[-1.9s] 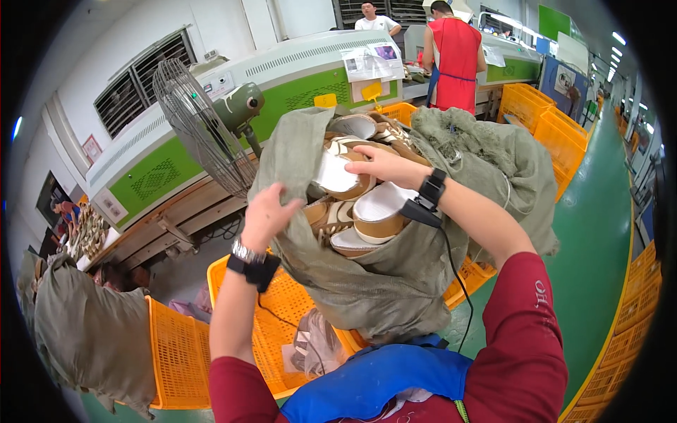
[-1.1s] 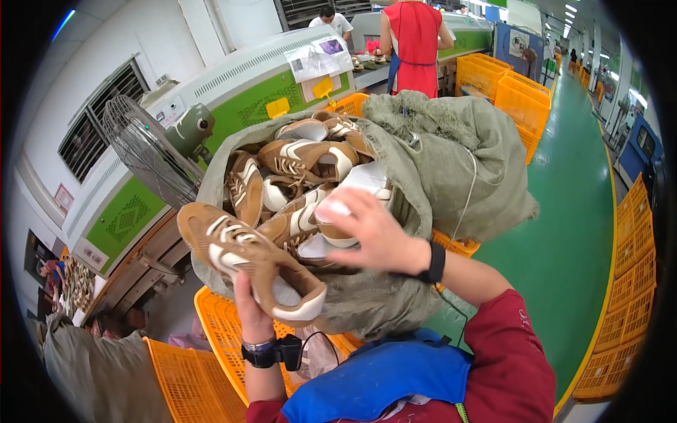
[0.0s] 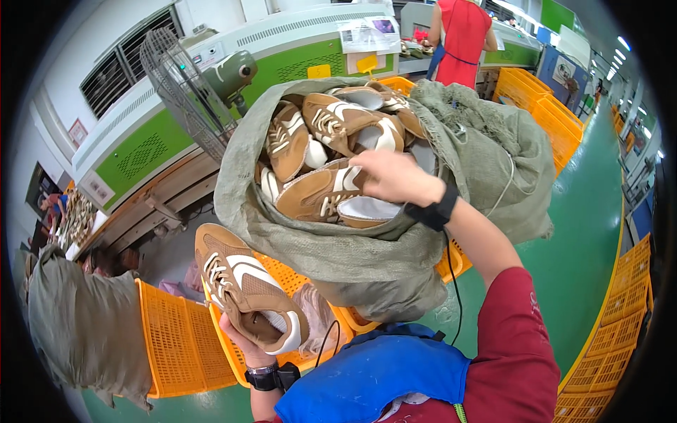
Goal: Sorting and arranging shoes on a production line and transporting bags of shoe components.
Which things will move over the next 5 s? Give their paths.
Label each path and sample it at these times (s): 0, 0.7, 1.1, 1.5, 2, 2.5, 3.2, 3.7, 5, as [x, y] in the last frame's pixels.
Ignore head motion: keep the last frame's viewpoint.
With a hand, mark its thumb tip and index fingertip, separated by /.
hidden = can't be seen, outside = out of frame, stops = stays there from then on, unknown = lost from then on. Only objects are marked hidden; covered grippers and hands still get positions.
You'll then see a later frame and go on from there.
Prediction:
brown and white sneaker upper: [249, 288] [237, 266] [232, 287] [236, 283] [321, 237] [282, 240] [223, 244] [217, 237] [190, 311]
brown and white sneaker upper: [323, 192] [350, 126] [342, 164] [347, 121] stops
brown and white sneaker upper: [368, 211] [368, 211] [368, 211] [384, 179] [446, 137] [322, 270] [253, 296] hidden hidden
brown and white sneaker upper: hidden [312, 192] [312, 192] [312, 192] [312, 192] [312, 192] [324, 155] [281, 261] [238, 311]
stack of brown sneaker uppers: hidden hidden hidden hidden hidden hidden [251, 291] [228, 252] [229, 306]
left hand: [217, 314]/[236, 289] [208, 286]/[220, 265] [215, 307]/[223, 288] [220, 311]/[230, 288] [309, 256]/[303, 236] [296, 273]/[314, 253] [242, 306]/[235, 295] [231, 285]/[251, 266] [216, 327]/[219, 310]
right hand: [370, 185]/[355, 163] [383, 118]/[384, 121] [376, 149]/[377, 131] [397, 179]/[397, 190] [521, 120]/[505, 103] [327, 202]/[319, 206] [349, 156]/[349, 138] [300, 234]/[292, 214] [338, 188]/[342, 185]

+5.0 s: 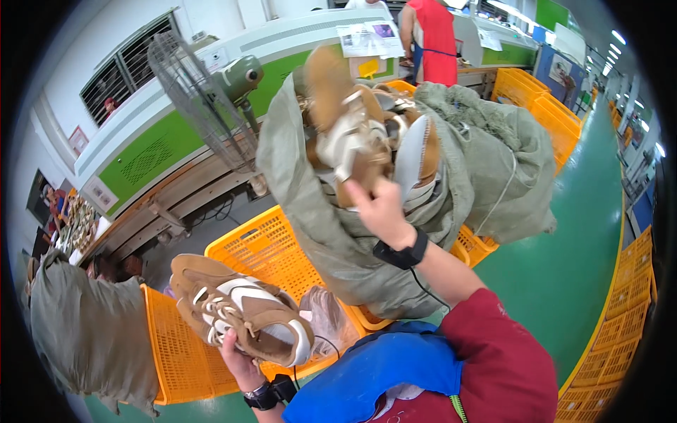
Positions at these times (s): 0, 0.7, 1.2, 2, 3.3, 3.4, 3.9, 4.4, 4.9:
brown and white sneaker upper: [201, 315] [193, 275] [203, 292] hidden hidden hidden hidden hidden hidden
brown and white sneaker upper: [252, 312] [253, 256] [261, 275] hidden hidden hidden hidden hidden hidden
brown and white sneaker upper: [346, 127] [389, 136] [275, 208] [306, 204] stops
brown and white sneaker upper: hidden hidden hidden [372, 183] [312, 259] [312, 258] [288, 273] [289, 274] [279, 276]
brown and white sneaker upper: hidden hidden hidden hidden hidden hidden [367, 123] [402, 65] [344, 189]
stack of brown sneaker uppers: [241, 309] [237, 256] [244, 279] [257, 229] [305, 257] [305, 256] [299, 267] [300, 269] [279, 274]
left hand: [229, 330]/[231, 314] [241, 283]/[214, 268] [249, 307]/[223, 288] [223, 242]/[239, 229] [287, 268]/[303, 254] [283, 269]/[302, 255] [280, 274]/[283, 270] [281, 278]/[282, 269] [269, 284]/[270, 274]
right hand: [349, 186]/[352, 184] [396, 203]/[389, 190] [304, 229]/[317, 222] [373, 204]/[375, 183] [347, 275]/[312, 247] [347, 275]/[311, 249] [354, 149]/[355, 149] [411, 88]/[405, 85] [371, 235]/[358, 200]

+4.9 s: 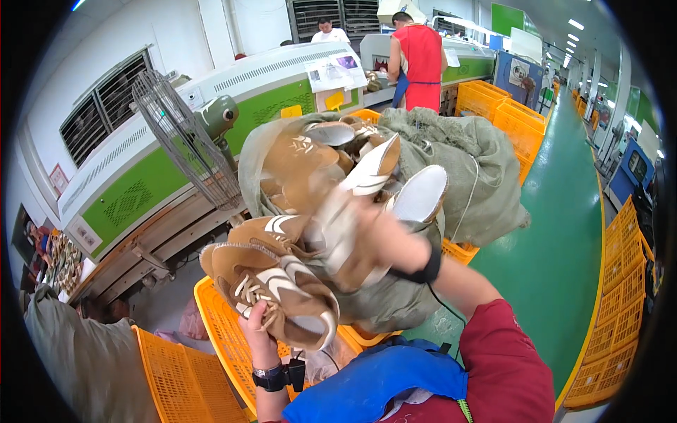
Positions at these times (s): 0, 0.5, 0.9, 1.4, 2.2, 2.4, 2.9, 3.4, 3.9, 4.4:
brown and white sneaker upper: [328, 209] [282, 324] [295, 308] [267, 320] hidden hidden hidden hidden hidden hidden
stack of brown sneaker uppers: [273, 294] [282, 321] [295, 308] [277, 319] [271, 269] [272, 267] [272, 269] [270, 275] [266, 274] [271, 287]
bunch of brown sneaker uppers: [419, 197] [419, 197] [419, 197] [422, 193] [375, 188] [360, 183] [344, 156] [298, 183] [302, 169] [414, 203]
left hand: [264, 304]/[264, 295] [298, 348]/[290, 325] [283, 318]/[293, 309] [240, 328]/[259, 309] [244, 271]/[257, 262] [244, 270]/[255, 263] [244, 272]/[259, 264] [242, 280]/[257, 270] [238, 281]/[252, 268] [234, 293]/[252, 277]
right hand: [357, 249]/[342, 219] [316, 334]/[290, 318] [325, 323]/[305, 312] [456, 182]/[437, 177] [385, 149]/[388, 146] [356, 147]/[359, 141] [360, 107]/[347, 112] [294, 146]/[297, 146] [309, 136]/[318, 135] [452, 169]/[450, 150]

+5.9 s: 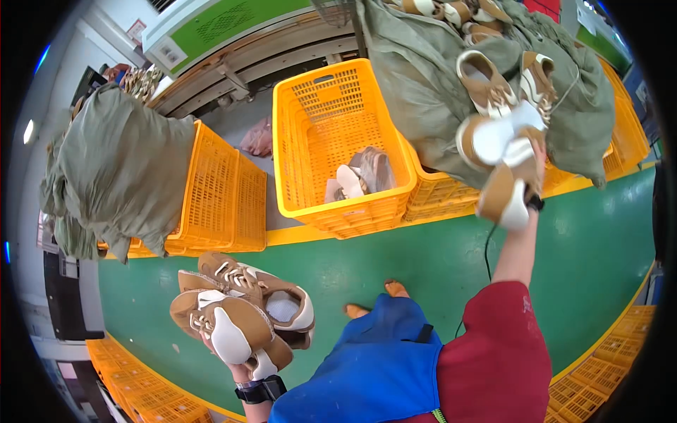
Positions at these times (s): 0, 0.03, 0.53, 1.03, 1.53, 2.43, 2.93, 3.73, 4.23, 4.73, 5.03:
stack of brown sneaker uppers: [243, 315] [242, 316] [188, 348] [167, 371] [201, 395] [126, 321] [110, 260] [115, 173] [126, 138] [141, 116] [147, 107]
bunch of brown sneaker uppers: [508, 132] [504, 136] [330, 245] [184, 301] [182, 293] [128, 273] [122, 226] [127, 167] [137, 128] [166, 100] [172, 97]
left hand: [206, 349]/[216, 333] [207, 349]/[215, 333] [165, 338]/[170, 325] [163, 392]/[165, 384] [198, 412]/[199, 404] [121, 311]/[122, 305] [106, 270]/[105, 272] [108, 178]/[113, 173] [119, 143]/[123, 138] [136, 116]/[140, 112] [142, 104]/[146, 101]
right hand: [527, 143]/[526, 135] [529, 145]/[529, 136] [392, 227]/[410, 212] [177, 277]/[176, 268] [175, 271]/[172, 262] [122, 263]/[120, 259] [122, 220]/[122, 214] [135, 164]/[136, 158] [144, 122]/[147, 116] [170, 94]/[171, 90] [178, 92]/[180, 87]

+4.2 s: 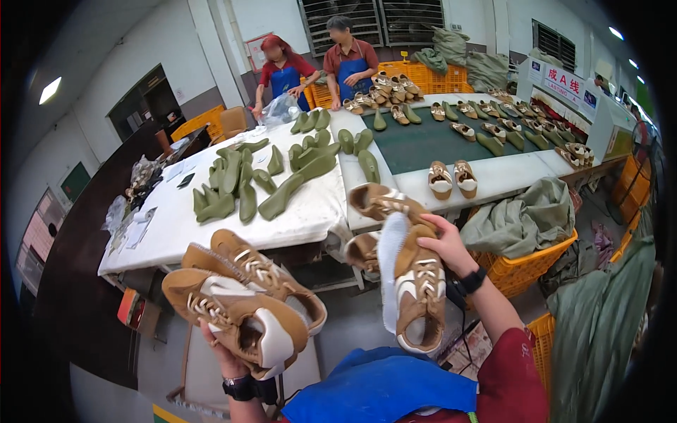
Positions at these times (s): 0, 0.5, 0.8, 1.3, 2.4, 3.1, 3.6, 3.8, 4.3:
stack of brown sneaker uppers: [243, 301] [266, 215] [286, 189] [370, 155] [413, 190] [408, 192] [401, 192] [400, 191] [408, 189]
bunch of brown sneaker uppers: [402, 264] [344, 187] [343, 184] hidden [346, 181] stops
green plastic shoe last: [368, 166] [368, 166] [368, 166] [368, 166] [369, 158] [445, 129] [450, 123] stops
brown and white sneaker upper: [465, 178] [465, 178] [465, 178] [465, 178] [465, 178] [465, 178] [465, 178] [466, 183] [435, 120]
brown and white sneaker upper: hidden [360, 196] [360, 193] hidden [365, 178] stops
left hand: [200, 321]/[220, 298] [245, 208]/[255, 200] [262, 173]/[273, 170] [347, 143]/[358, 148] [413, 177]/[398, 186] [403, 185]/[387, 191] [394, 183]/[383, 190] [393, 182]/[381, 191] [400, 186]/[385, 189]
right hand: [420, 242]/[420, 218] [346, 175]/[341, 165] [351, 176]/[349, 168] [421, 148]/[416, 147] [366, 182]/[362, 183] [448, 144]/[446, 144] [465, 163]/[465, 165] [468, 198]/[466, 193] [446, 136]/[444, 132]

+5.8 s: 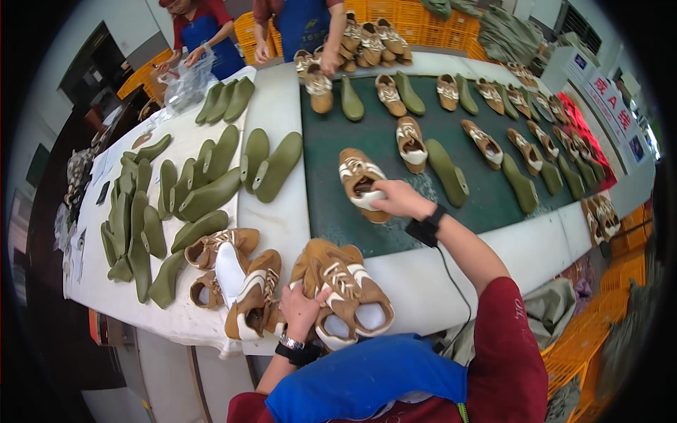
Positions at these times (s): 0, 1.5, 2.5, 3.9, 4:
stack of brown sneaker uppers: [338, 291] [341, 293] [424, 301] [412, 311] [412, 311]
green plastic shoe last: [278, 166] [379, 187] [383, 193] stops
brown and white sneaker upper: [364, 184] [330, 165] stops
brown and white sneaker upper: [255, 294] [255, 294] [255, 294] [287, 313] [293, 314]
left hand: [329, 292]/[304, 290] [325, 296]/[300, 294] [388, 272]/[383, 270] [253, 316]/[234, 292] [248, 312]/[224, 291]
right hand: [375, 205]/[375, 193] [391, 215]/[385, 204] [460, 281]/[459, 260] [303, 318]/[306, 308] [301, 315]/[306, 303]

